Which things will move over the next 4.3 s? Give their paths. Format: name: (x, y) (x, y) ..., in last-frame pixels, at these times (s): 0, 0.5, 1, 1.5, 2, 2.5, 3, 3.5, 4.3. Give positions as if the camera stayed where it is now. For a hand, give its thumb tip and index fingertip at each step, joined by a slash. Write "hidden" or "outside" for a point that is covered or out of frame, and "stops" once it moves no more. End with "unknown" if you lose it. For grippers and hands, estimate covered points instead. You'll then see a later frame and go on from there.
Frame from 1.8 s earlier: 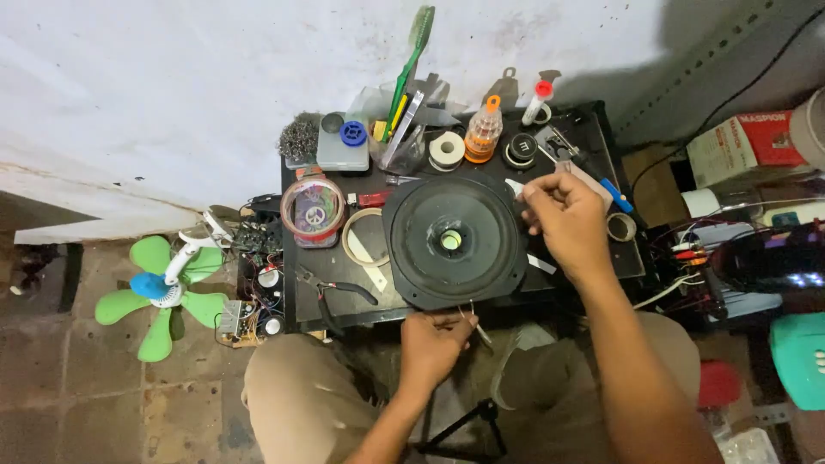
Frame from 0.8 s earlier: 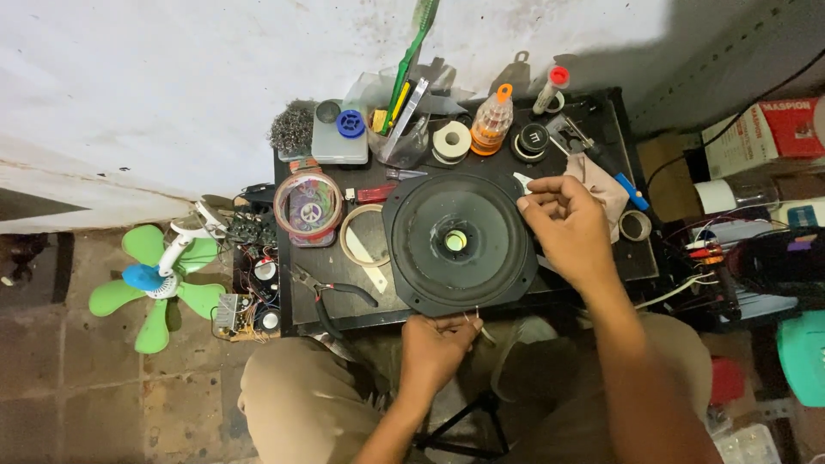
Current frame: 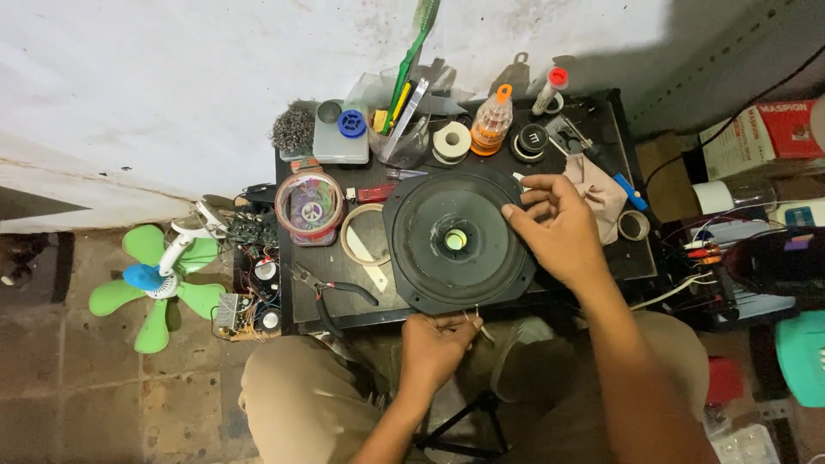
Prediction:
right hand: (507, 209)/(523, 187) (504, 210)/(522, 183) (507, 206)/(522, 183) (508, 205)/(522, 183) (508, 206)/(523, 184) (508, 205)/(522, 183) (506, 207)/(522, 183) (489, 222)/(512, 178) (581, 220)/(603, 194)

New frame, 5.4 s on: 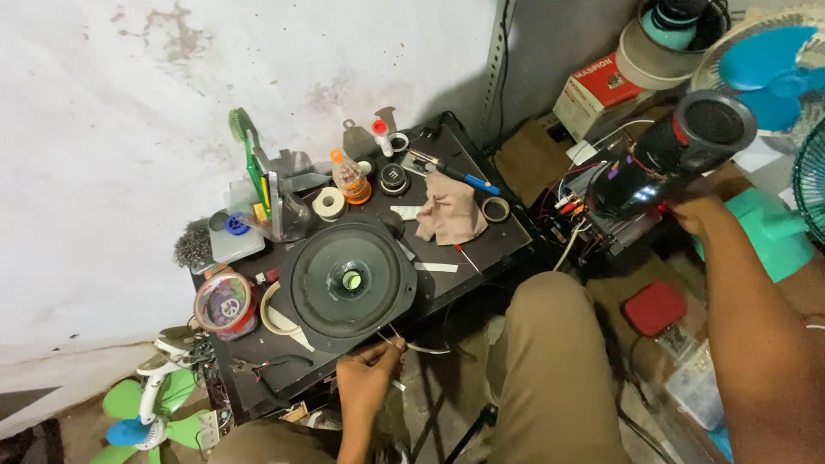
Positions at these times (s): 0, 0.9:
right hand: (649, 193)/(650, 186) (663, 213)/(646, 190)

